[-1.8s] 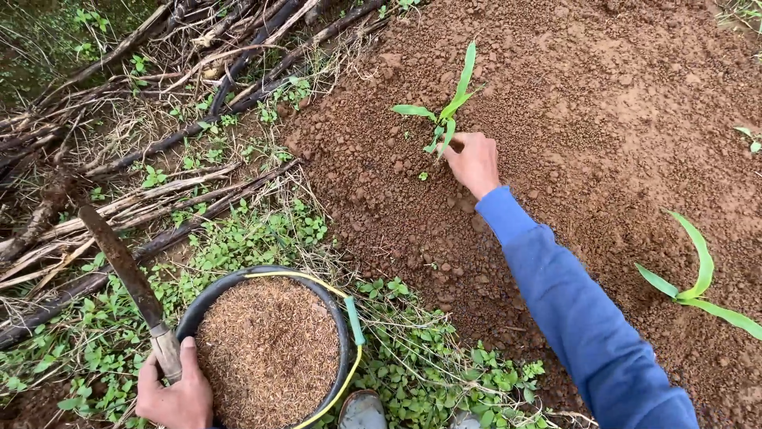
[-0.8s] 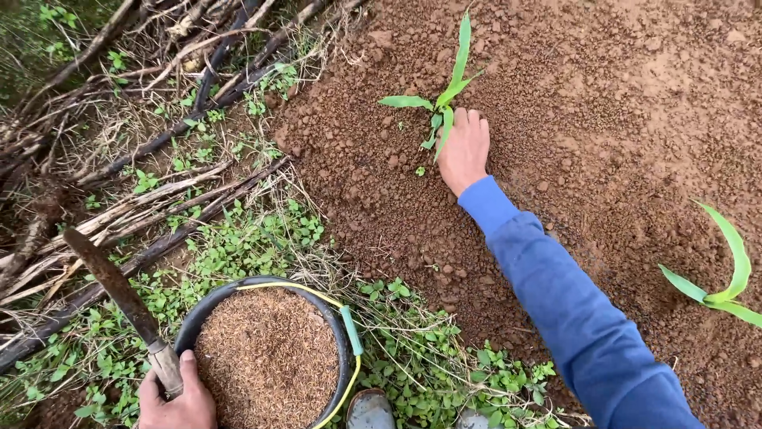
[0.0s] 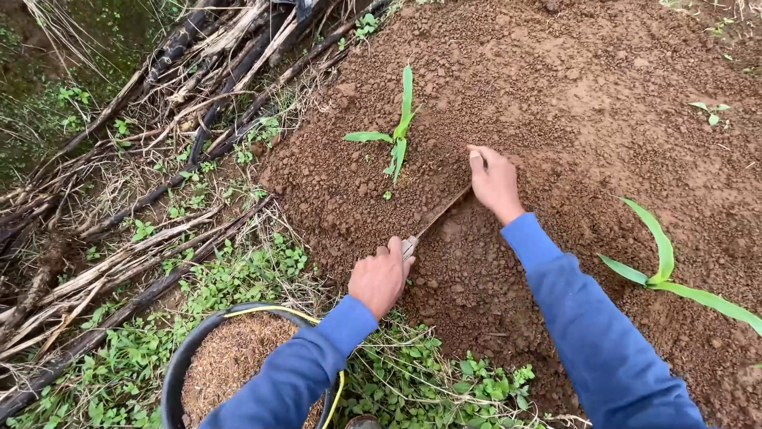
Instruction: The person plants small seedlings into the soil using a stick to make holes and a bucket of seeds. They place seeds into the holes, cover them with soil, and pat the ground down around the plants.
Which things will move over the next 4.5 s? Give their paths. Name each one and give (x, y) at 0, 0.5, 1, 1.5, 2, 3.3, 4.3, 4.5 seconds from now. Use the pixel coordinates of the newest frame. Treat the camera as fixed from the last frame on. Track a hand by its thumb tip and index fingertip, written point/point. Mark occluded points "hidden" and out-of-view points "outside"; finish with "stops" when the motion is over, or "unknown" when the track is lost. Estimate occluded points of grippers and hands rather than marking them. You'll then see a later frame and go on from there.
rusty machete with wooden handle: (433, 222) (399, 207) (387, 200) (291, 188) (364, 125) (356, 182) (349, 157) (358, 115)
left hand: (409, 262)/(392, 259) (391, 229)/(367, 239) (365, 234)/(346, 246) (284, 228)/(265, 231) (355, 149)/(336, 161) (364, 213)/(356, 224) (360, 193)/(356, 196) (343, 142)/(331, 144)
right hand: (472, 155)/(464, 148) (443, 182)/(443, 155) (393, 205)/(434, 155) (401, 173)/(415, 134) (403, 166)/(416, 133) (370, 189)/(409, 132) (414, 165)/(415, 126) (418, 148)/(412, 123)

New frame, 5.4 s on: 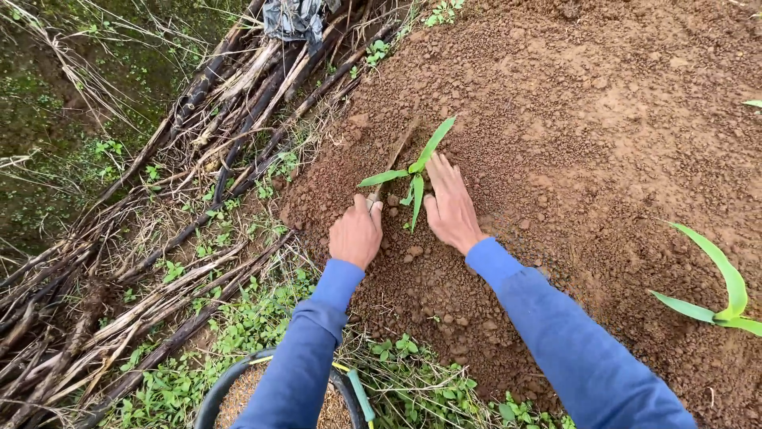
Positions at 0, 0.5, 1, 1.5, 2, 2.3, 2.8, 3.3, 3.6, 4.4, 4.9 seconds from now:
rusty machete with wooden handle: (387, 176) (364, 172) (391, 219) (370, 195) (380, 196) (376, 217) (389, 202) (390, 201) (395, 202) (378, 175) (372, 167)
left hand: (378, 205)/(366, 212) (362, 206)/(354, 219) (393, 253)/(389, 259) (378, 230)/(372, 235) (383, 230)/(379, 237) (393, 246)/(391, 252) (407, 235)/(400, 239) (405, 240)/(396, 238) (405, 246)/(395, 241) (375, 211)/(368, 212) (364, 195)/(350, 210)
right hand: (429, 195)/(425, 165) (394, 221)/(432, 158) (392, 216)/(421, 166) (385, 211)/(425, 148) (385, 202)/(422, 149) (410, 188)/(426, 150) (397, 187)/(421, 149) (406, 194)/(423, 151) (406, 197)/(422, 153) (401, 201)/(432, 142) (399, 203)/(433, 147)

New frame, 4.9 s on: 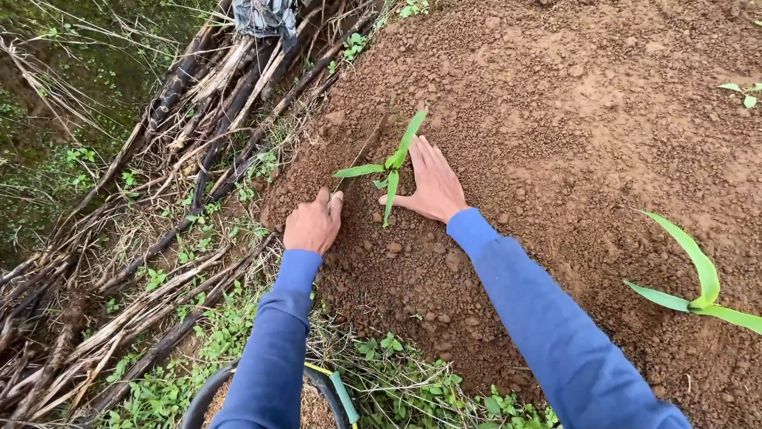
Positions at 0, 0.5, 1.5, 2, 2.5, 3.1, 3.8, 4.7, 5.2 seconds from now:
rusty machete with wooden handle: (349, 169) (362, 191) (343, 213) (343, 220) (345, 217) (345, 218) (368, 230) (354, 211) (335, 206)
left hand: (341, 198)/(329, 213) (362, 227)/(349, 229) (353, 247)/(343, 252) (352, 250)/(344, 254) (355, 250)/(346, 255) (356, 250)/(346, 255) (391, 262)/(383, 256) (371, 255)/(361, 250) (347, 245)/(340, 241)
right hand: (377, 204)/(409, 145) (378, 192)/(393, 147) (376, 271)/(368, 245) (416, 217)/(418, 211) (416, 163)/(422, 172) (397, 190)/(395, 188) (379, 228)/(425, 171) (410, 142)/(407, 129) (371, 112)/(356, 137)

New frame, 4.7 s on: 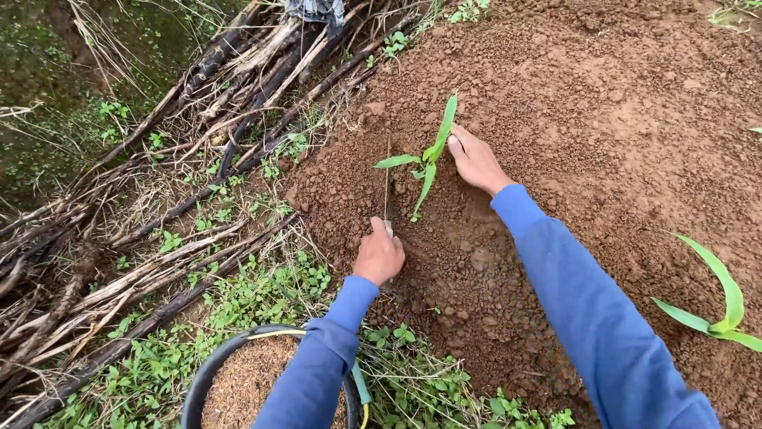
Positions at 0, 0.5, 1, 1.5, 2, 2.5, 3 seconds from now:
rusty machete with wooden handle: (387, 197) (369, 190) (369, 171) (401, 201) (403, 200) stops
left hand: (398, 242)/(388, 236) (376, 229)/(369, 224) (363, 207)/(355, 207) (411, 251)/(399, 240) (414, 249)/(401, 234) (427, 244)/(407, 227) (414, 254)/(403, 234)
right hand: (449, 139)/(446, 126) (425, 101)/(400, 125) (443, 197)/(453, 148) (419, 207)/(445, 148) (436, 187)/(451, 155) (437, 178)/(445, 147) (432, 181)/(449, 149)

